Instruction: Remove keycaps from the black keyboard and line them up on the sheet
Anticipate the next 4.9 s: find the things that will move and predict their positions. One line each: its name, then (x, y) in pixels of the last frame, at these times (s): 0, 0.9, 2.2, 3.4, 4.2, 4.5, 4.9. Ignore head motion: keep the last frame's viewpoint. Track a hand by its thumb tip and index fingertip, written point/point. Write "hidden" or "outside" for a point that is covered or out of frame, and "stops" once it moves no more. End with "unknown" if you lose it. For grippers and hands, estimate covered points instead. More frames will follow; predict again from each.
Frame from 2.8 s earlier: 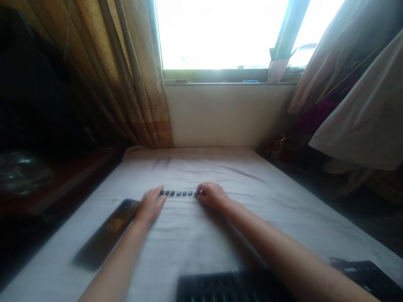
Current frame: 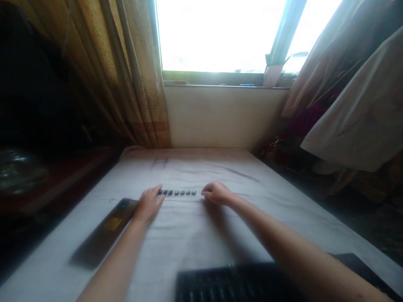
wire keycap puller: (234, 274) (236, 262) (272, 237) (260, 240) (273, 232) (270, 252) (274, 265)
black keycap: hidden hidden hidden hidden (275, 273) (272, 292) (263, 290)
left hand: (161, 195)/(162, 186) (165, 201)/(167, 190) (193, 262)/(193, 254) (195, 268)/(196, 259) (203, 272)/(202, 260) outside/(248, 275) (255, 293)/(253, 285)
right hand: (204, 194)/(201, 196) (254, 292)/(252, 292) (271, 259)/(269, 259) (264, 262)/(262, 267) (273, 255)/(272, 260) (273, 280)/(269, 286) (276, 285)/(266, 283)

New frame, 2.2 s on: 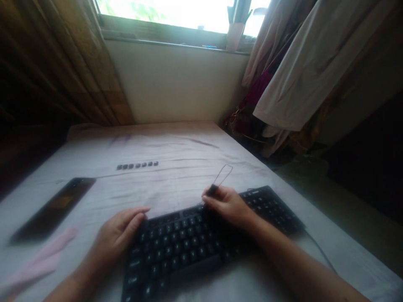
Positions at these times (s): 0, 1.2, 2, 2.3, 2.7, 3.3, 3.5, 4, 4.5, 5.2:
wire keycap puller: (215, 187) (208, 191) (213, 182) (206, 196) (206, 203) (184, 217) (190, 213) stops
black keycap: hidden hidden (197, 204) (187, 215) (185, 217) (171, 209) (175, 212) (170, 204) (164, 161) (160, 164)
left hand: (141, 216)/(147, 212) (144, 220)/(150, 215) (150, 220)/(153, 213) (184, 228)/(185, 213) (186, 223)/(188, 219) (171, 218)/(173, 209) (172, 219)/(179, 209) (163, 211)/(170, 195) (134, 196)/(139, 191) (135, 197)/(140, 192)
right hand: (203, 199)/(204, 200) (201, 203)/(200, 207) (199, 194)/(201, 199) (193, 209)/(191, 213) (192, 211)/(185, 211) (188, 224)/(187, 227) (185, 215)/(181, 212) (175, 203)/(171, 201) (166, 161)/(165, 162) (162, 164)/(162, 163)

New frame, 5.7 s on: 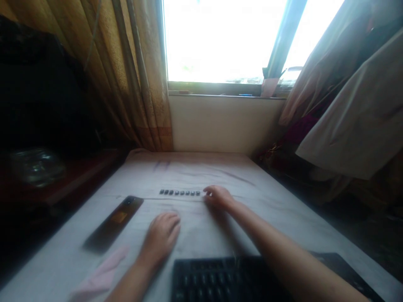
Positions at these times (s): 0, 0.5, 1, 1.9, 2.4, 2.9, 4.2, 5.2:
wire keycap puller: (238, 267) (237, 266) (245, 261) (267, 229) (267, 230) (254, 237) (268, 226) (236, 243)
black keycap: hidden hidden hidden hidden hidden hidden (265, 257) (220, 258)
left hand: (177, 225)/(180, 220) (179, 225)/(181, 220) (179, 226)/(181, 220) (181, 227)/(180, 219) (180, 228)/(180, 219) (181, 228)/(180, 219) (181, 228)/(180, 219) (221, 263)/(222, 259)
right hand: (207, 197)/(204, 192) (243, 262)/(230, 269) (254, 263)/(247, 265) (262, 249)/(261, 243) (262, 251)/(259, 243) (257, 253)/(258, 257) (265, 241)/(263, 240) (228, 254)/(225, 260)

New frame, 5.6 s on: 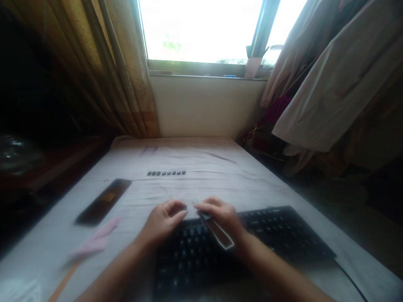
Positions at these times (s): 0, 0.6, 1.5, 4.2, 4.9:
black keyboard: (239, 247) (239, 247) (239, 247) (202, 228) (192, 218)
wire keycap puller: (213, 225) (200, 231) (200, 231) (200, 231) (161, 228)
black keycap: (186, 208) (184, 206) (190, 172) stops
left hand: (187, 213)/(187, 209) (186, 210)/(187, 208) (164, 195)/(166, 191) (134, 207)/(137, 200) (154, 210)/(160, 209)
right hand: (201, 215)/(192, 209) (200, 214)/(193, 210) (192, 171)/(191, 172) (230, 183)/(228, 183) (164, 204)/(166, 207)

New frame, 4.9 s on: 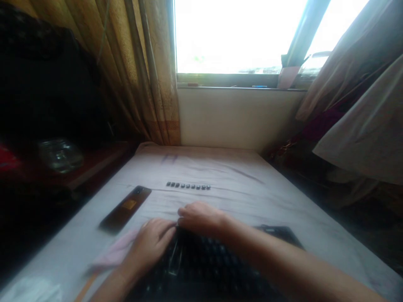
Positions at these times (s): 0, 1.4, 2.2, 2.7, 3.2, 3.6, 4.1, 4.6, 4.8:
wire keycap puller: (177, 248) (234, 222) (234, 219) (226, 235) (228, 233) (224, 244) (226, 237) (226, 273) (209, 238)
black keycap: hidden hidden hidden (214, 239) (206, 245) (204, 242) (207, 245) (196, 235) (196, 233)
left hand: (174, 230)/(178, 228) (166, 208)/(169, 218) (165, 210)/(167, 220) (175, 221)/(175, 220) (204, 253)/(206, 247) (201, 248)/(201, 249) (202, 250)/(207, 246) (194, 239)/(196, 233) (192, 237)/(196, 230)
right hand: (184, 224)/(185, 227) (226, 228)/(226, 232) (228, 224)/(229, 230) (216, 237)/(215, 241) (212, 239)/(210, 241) (211, 241)/(207, 242) (212, 241)/(211, 247) (216, 238)/(209, 240) (212, 245)/(209, 251)

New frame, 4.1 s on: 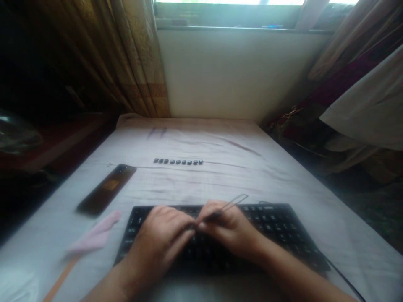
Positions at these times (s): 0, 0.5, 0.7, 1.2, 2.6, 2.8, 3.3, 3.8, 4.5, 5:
wire keycap puller: (216, 215) (215, 246) (198, 214) hidden (200, 218) stops
black keycap: (194, 226) (183, 215) (183, 213) (189, 218) (207, 162) stops
left hand: (189, 230)/(195, 225) (180, 219)/(183, 212) (179, 218)/(184, 210) (183, 225)/(191, 211) (140, 185)/(147, 184) (141, 186)/(147, 185) (149, 185)/(152, 183) (163, 164)/(166, 157) (167, 163)/(170, 158) (170, 163)/(173, 160)
right hand: (199, 224)/(198, 230) (205, 217)/(198, 219) (201, 224)/(198, 228) (194, 223)/(188, 219) (210, 161)/(207, 164) (210, 162)/(207, 163) (219, 164)/(215, 164) (234, 164)/(231, 166) stops

